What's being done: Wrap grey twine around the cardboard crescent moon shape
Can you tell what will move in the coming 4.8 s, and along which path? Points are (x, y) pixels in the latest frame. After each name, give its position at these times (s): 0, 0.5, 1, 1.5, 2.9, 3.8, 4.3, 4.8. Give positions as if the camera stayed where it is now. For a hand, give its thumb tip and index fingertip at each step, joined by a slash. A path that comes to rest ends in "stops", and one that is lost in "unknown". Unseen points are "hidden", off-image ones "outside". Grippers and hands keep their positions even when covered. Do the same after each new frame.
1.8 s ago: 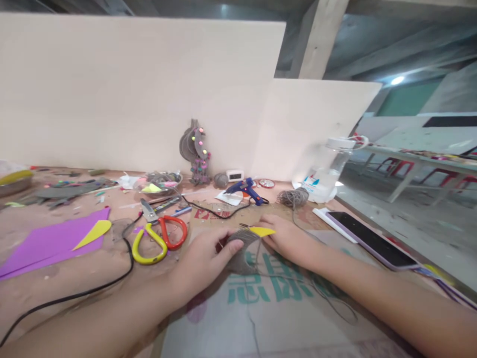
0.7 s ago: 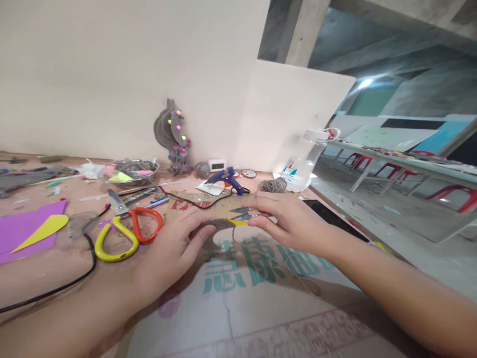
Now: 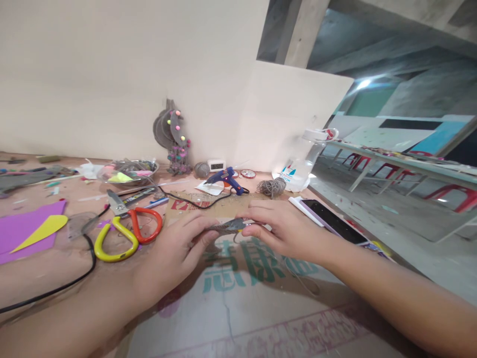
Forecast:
twine-wrapped crescent moon with yellow tip: (213, 234) (214, 227) (219, 238) (221, 250) (223, 254) (222, 256) (218, 231) (211, 222)
pink thread snips: (241, 225) (247, 200) (248, 234) (231, 223) stops
left hand: (213, 232)/(223, 228) (213, 226)/(220, 221) (221, 237)/(217, 218) (220, 242)/(224, 223) (218, 240)/(226, 224) (220, 240)/(225, 225) (209, 235)/(224, 224) (208, 216)/(214, 207)
right hand: (245, 229)/(237, 222) (247, 203)/(238, 200) (241, 213)/(244, 219) (237, 222)/(243, 232) (238, 223)/(241, 233) (238, 226)/(240, 234) (243, 234)/(245, 238) (229, 255)/(234, 242)

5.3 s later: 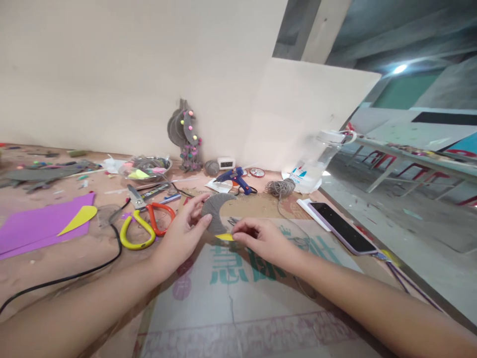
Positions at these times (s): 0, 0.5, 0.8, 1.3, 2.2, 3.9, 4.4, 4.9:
twine-wrapped crescent moon with yellow tip: (212, 212) (208, 212) (207, 208) (205, 204) (204, 203) stops
blue hot glue gun: (233, 175) (233, 175) (233, 175) (231, 176) (257, 210) (250, 220) stops
left hand: (212, 214)/(211, 195) (208, 209)/(205, 200) (210, 208)/(207, 196) (209, 208)/(207, 211) (207, 205)/(204, 210) (205, 203)/(203, 207) stops
right hand: (234, 234)/(232, 235) (241, 250)/(226, 227) (258, 207)/(252, 195) (234, 183)/(236, 178) (251, 217)/(253, 222) (243, 228)/(250, 225) unknown

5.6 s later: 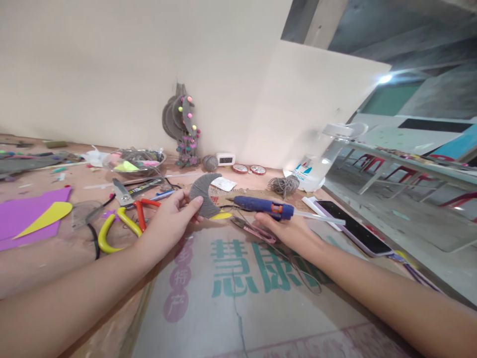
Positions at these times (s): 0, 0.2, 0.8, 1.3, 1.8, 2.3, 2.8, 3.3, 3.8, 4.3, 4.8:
twine-wrapped crescent moon with yellow tip: (201, 195) (201, 196) (203, 195) (203, 197) (203, 197) (205, 198) (206, 200) (212, 208) (210, 206) stops
blue hot glue gun: (262, 207) (276, 183) (236, 170) (235, 166) (237, 170) stops
left hand: (205, 197)/(203, 202) (207, 198)/(203, 204) (209, 197)/(204, 203) (209, 199)/(204, 206) (208, 198)/(203, 205) (210, 201)/(207, 205) (213, 203)/(210, 207) (217, 208)/(214, 210) (210, 202)/(208, 204) (222, 222)/(212, 204) (219, 221)/(209, 209)
right hand: (255, 212)/(259, 218) (271, 188)/(267, 205) (232, 174)/(233, 179) (230, 172)/(234, 174) (252, 180)/(253, 172) (245, 212)/(239, 193) (237, 220)/(235, 222) (237, 220)/(235, 222) (238, 226)/(243, 227) stops

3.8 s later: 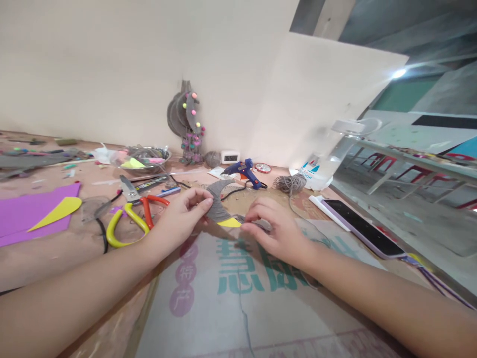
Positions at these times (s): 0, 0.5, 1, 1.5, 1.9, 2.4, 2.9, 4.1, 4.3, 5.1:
twine-wrapped crescent moon with yellow tip: (215, 203) (218, 202) (216, 201) (215, 204) (218, 206) (216, 209) (218, 225) (216, 229) stops
pink thread snips: (247, 221) (247, 221) (247, 221) (247, 221) (247, 221) (259, 232) (255, 230) (255, 217) (255, 205) (253, 204)
left hand: (216, 199)/(213, 201) (227, 220)/(217, 201) (225, 218)/(215, 206) (206, 190)/(217, 205) (220, 204)/(224, 201) (219, 202)/(225, 193) (220, 212)/(221, 207) (224, 208)/(223, 209) (219, 203)/(215, 206) (202, 193)/(206, 207)
right hand: (244, 224)/(249, 225) (245, 221)/(246, 223) (243, 223)/(245, 225) (248, 215)/(248, 221) (266, 223)/(265, 225) (265, 232)/(266, 240) (266, 237)/(260, 228) (260, 200)/(257, 212) (252, 207)/(251, 207) (250, 207)/(253, 212)

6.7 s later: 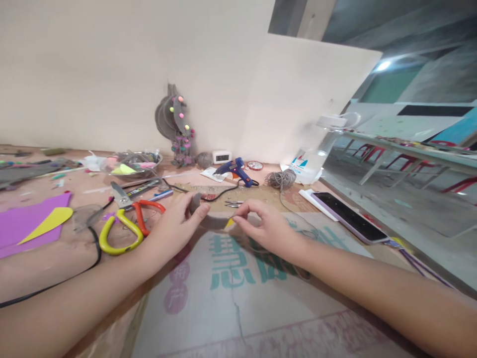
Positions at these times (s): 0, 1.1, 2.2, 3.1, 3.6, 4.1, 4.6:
twine-wrapped crescent moon with yellow tip: (203, 212) (212, 222) (210, 217) (210, 218) (207, 214) (210, 216) (214, 205)
left hand: (209, 204)/(208, 203) (206, 212)/(208, 218) (216, 214)/(212, 205) (217, 218)/(212, 216) (217, 216)/(212, 213) (213, 205)/(214, 200) (216, 208)/(218, 209)
right hand: (236, 218)/(238, 221) (233, 221)/(232, 227) (236, 219)/(237, 222) (236, 218)/(234, 220) (241, 210)/(232, 210) (238, 229)/(240, 237) (237, 237)/(234, 240)

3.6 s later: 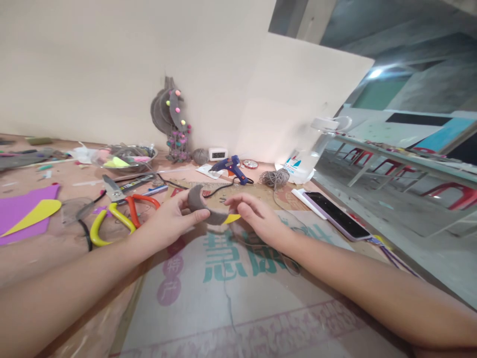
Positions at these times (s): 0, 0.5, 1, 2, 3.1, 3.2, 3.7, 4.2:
twine-wrapped crescent moon with yellow tip: (203, 209) (205, 211) (209, 200) (199, 192) (192, 190) (192, 188) (195, 187) (192, 190)
blue hot glue gun: (229, 164) (229, 164) (229, 164) (229, 164) (262, 166) (262, 178) (252, 214) (251, 215)
left hand: (212, 211)/(207, 208) (208, 200)/(209, 196) (212, 202)/(214, 204) (205, 195)/(200, 206) (201, 194)/(192, 208) (200, 193)/(194, 208) (202, 194)/(194, 203) (199, 195)/(197, 207)
right hand: (235, 205)/(227, 206) (232, 224)/(234, 232) (231, 231)/(228, 235) (239, 179)/(239, 166) (250, 182)/(248, 184) (253, 191)/(249, 199) (243, 225)/(243, 225) (242, 226)/(242, 229)

